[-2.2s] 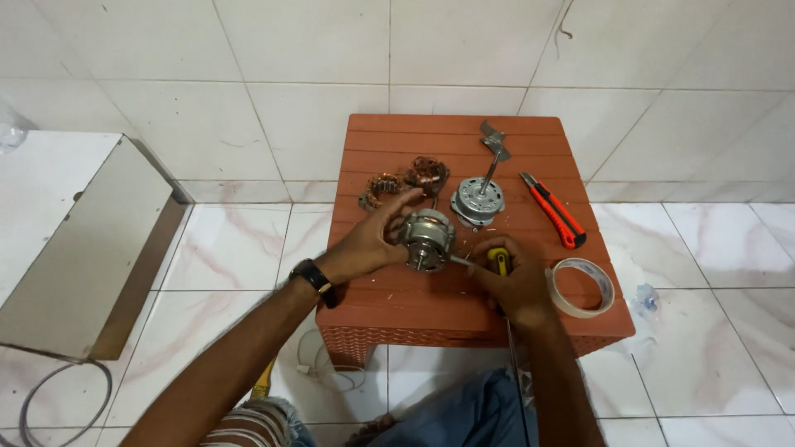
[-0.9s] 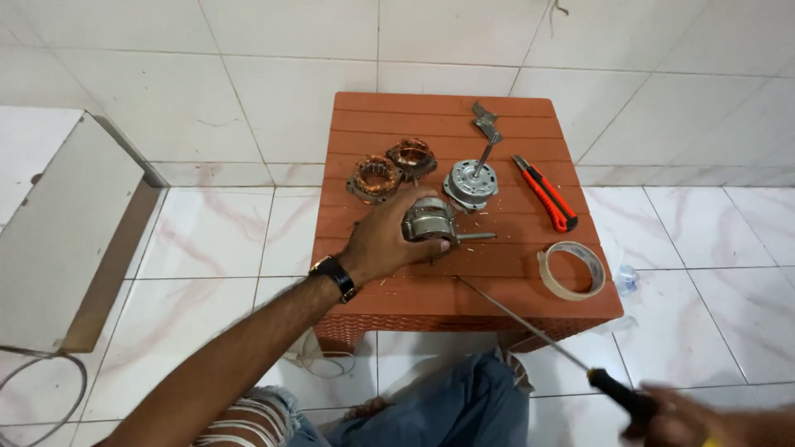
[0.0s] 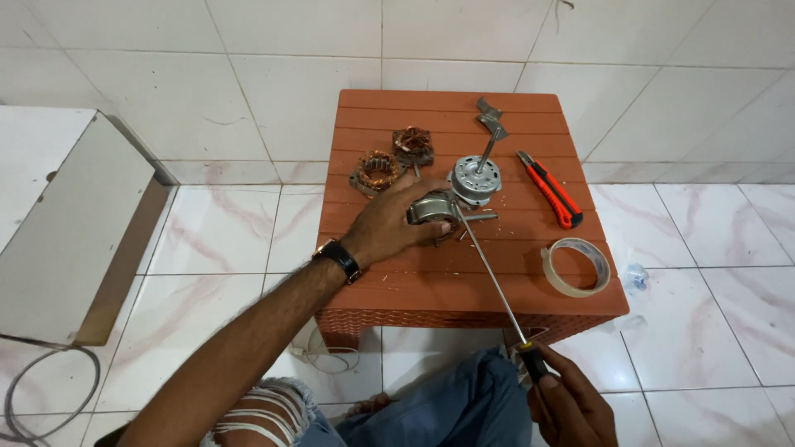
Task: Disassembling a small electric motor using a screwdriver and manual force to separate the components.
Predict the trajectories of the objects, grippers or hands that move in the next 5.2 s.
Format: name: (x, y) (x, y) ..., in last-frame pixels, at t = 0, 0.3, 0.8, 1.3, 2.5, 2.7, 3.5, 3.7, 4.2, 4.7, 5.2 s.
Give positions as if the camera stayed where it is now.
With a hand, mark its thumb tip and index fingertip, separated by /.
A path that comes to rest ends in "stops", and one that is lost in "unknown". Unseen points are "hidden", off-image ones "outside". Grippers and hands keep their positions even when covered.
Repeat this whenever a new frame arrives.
black and yellow screwdriver: (519, 335) (518, 337) (516, 337) (528, 329) (546, 317) (548, 316) (550, 312) (553, 312) (551, 315) (557, 310) (550, 311)
right hand: (550, 380)/(528, 347) (550, 382)/(524, 351) (544, 377)/(519, 353) (542, 386)/(540, 337) (573, 375)/(582, 339) (572, 374)/(585, 354) (583, 378)/(604, 352) (581, 374)/(605, 342) (583, 380)/(624, 346) (611, 367)/(619, 342) (573, 381)/(595, 341)

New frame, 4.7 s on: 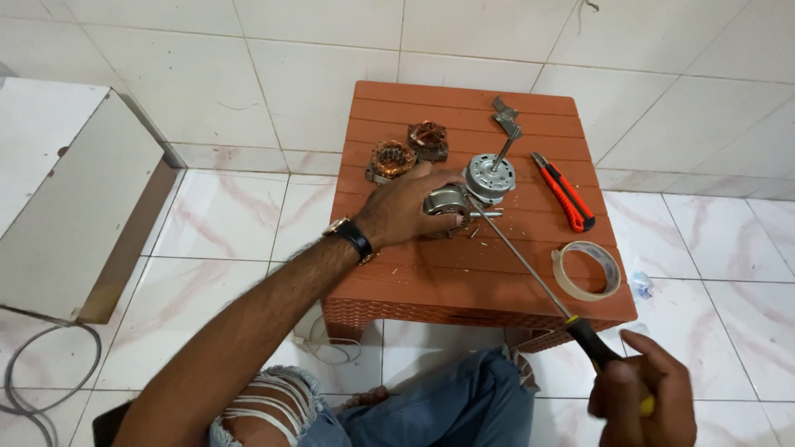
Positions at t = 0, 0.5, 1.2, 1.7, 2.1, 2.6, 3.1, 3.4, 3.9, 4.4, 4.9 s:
right hand: (617, 369)/(625, 344) (577, 382)/(601, 344) (603, 375)/(644, 344) (604, 372)/(628, 344) (609, 370)/(623, 340) (597, 374)/(623, 337) (587, 375)/(626, 347) (599, 381)/(620, 350) (601, 378)/(617, 341) (589, 382)/(632, 336) (602, 377)/(633, 349)

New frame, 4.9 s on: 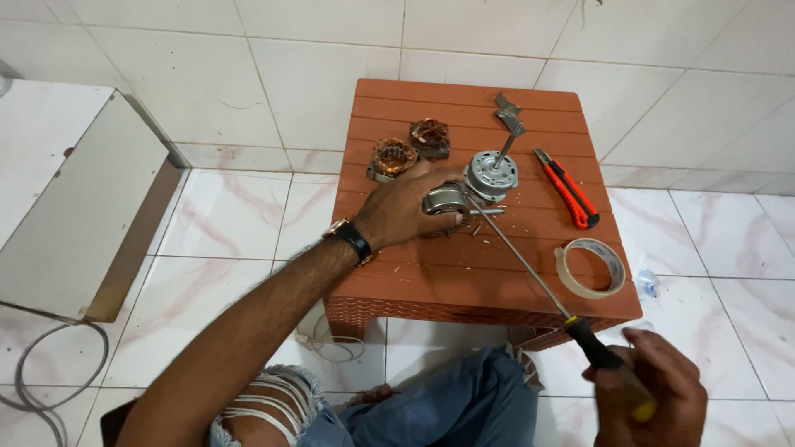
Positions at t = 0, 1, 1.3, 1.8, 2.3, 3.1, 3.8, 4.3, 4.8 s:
right hand: (608, 376)/(640, 348) (617, 370)/(640, 338) (600, 375)/(627, 343) (602, 383)/(623, 350) (608, 384)/(627, 349) (609, 380)/(621, 339) (601, 379)/(614, 352) (581, 383)/(606, 370) (586, 386)/(605, 377)

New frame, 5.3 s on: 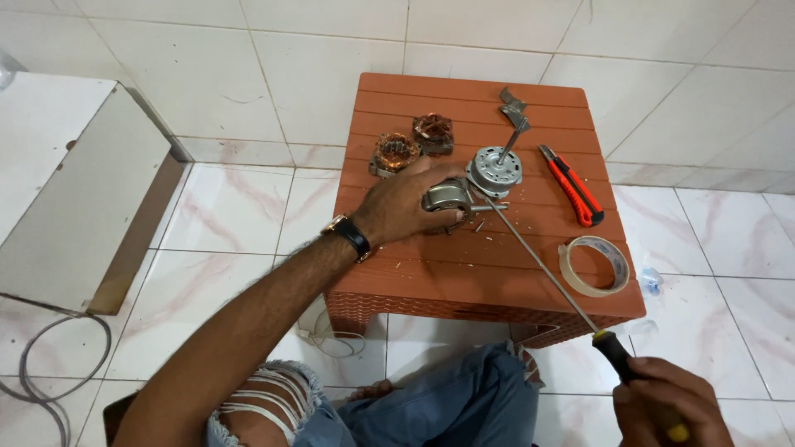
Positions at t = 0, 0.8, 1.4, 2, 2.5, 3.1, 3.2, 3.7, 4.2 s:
right hand: (620, 392)/(646, 389) (602, 380)/(620, 379) (612, 380)/(629, 383) (612, 384)/(636, 385) (623, 390)/(653, 389) (624, 387)/(649, 378) (614, 381)/(634, 378) (601, 373)/(616, 380) (619, 362)/(637, 366)

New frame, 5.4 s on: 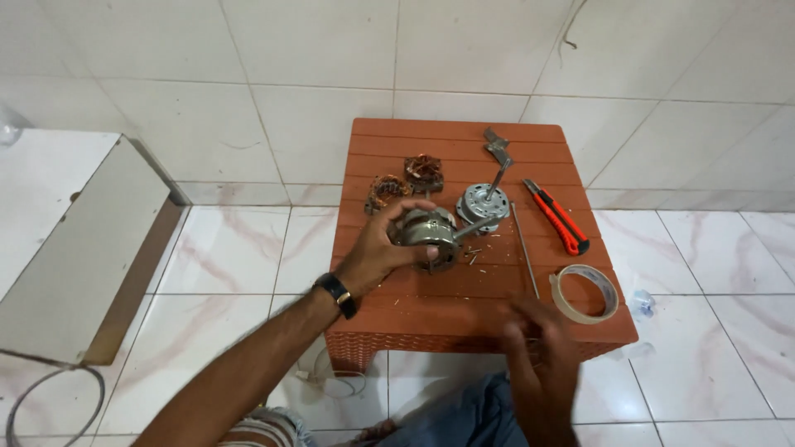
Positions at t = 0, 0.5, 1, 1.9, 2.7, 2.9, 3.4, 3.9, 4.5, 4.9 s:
motor end cover with rotor and shaft: (427, 231) (489, 242) (477, 238) (459, 239) (438, 230) (434, 227) (421, 223) (412, 224) (421, 239) (411, 242)
copper-wound stator: (429, 237) (481, 260) (470, 260) (458, 258) (461, 259) (460, 256) (480, 250) (489, 250) (476, 251) (479, 254)
metal motor end cover with side rod: (434, 250) (487, 275) (478, 274) (471, 272) (476, 273) (475, 271) (498, 266) (505, 266) (494, 267) (497, 266)
left hand: (434, 258)/(434, 208) (471, 279)/(485, 236) (459, 259)/(448, 216) (453, 243)/(451, 229) (440, 232)/(435, 219) (433, 222)/(429, 212) (410, 205)/(420, 207) (422, 209)/(418, 204) (430, 229)/(406, 237) (461, 280)/(480, 224)
right hand: (508, 327)/(511, 304) (449, 272)/(489, 237) (423, 287)/(481, 236) (425, 283)/(473, 235) (426, 282)/(471, 233) (430, 281)/(475, 233) (465, 267)/(497, 230) (471, 265)/(504, 229) (461, 272)/(500, 230) (464, 270)/(499, 229)

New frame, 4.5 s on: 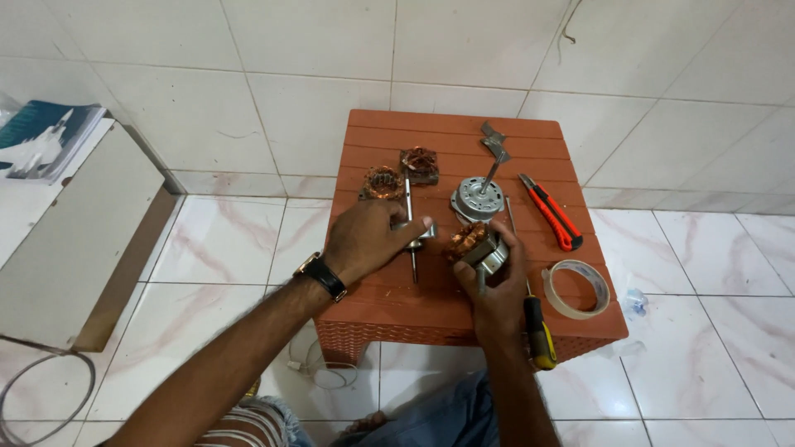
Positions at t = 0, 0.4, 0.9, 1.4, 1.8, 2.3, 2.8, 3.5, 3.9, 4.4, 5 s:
copper-wound stator: (472, 245) (475, 248) (474, 246) (455, 242) (426, 239) (418, 232) (423, 241) (434, 260) (429, 258) stops
metal motor end cover with side rod: (491, 261) (495, 260) (490, 260) (479, 264) (514, 257) (458, 260) stops
left hand: (426, 222)/(401, 230) (457, 274)/(477, 216) (453, 279)/(465, 223) (442, 255)/(442, 205) (413, 240)/(415, 186) (400, 226)/(404, 177) (407, 235)/(413, 186) (412, 269)/(433, 233) (405, 268)/(424, 235) (407, 285)/(412, 268) (405, 281)/(411, 263)
right hand: (457, 266)/(497, 223) (460, 264)/(496, 222) (456, 263)/(487, 221) (454, 270)/(480, 225) (507, 260)/(547, 230) (469, 250)/(487, 226) (467, 286)/(474, 271) (451, 324)/(449, 312) (448, 323)/(443, 312) stops

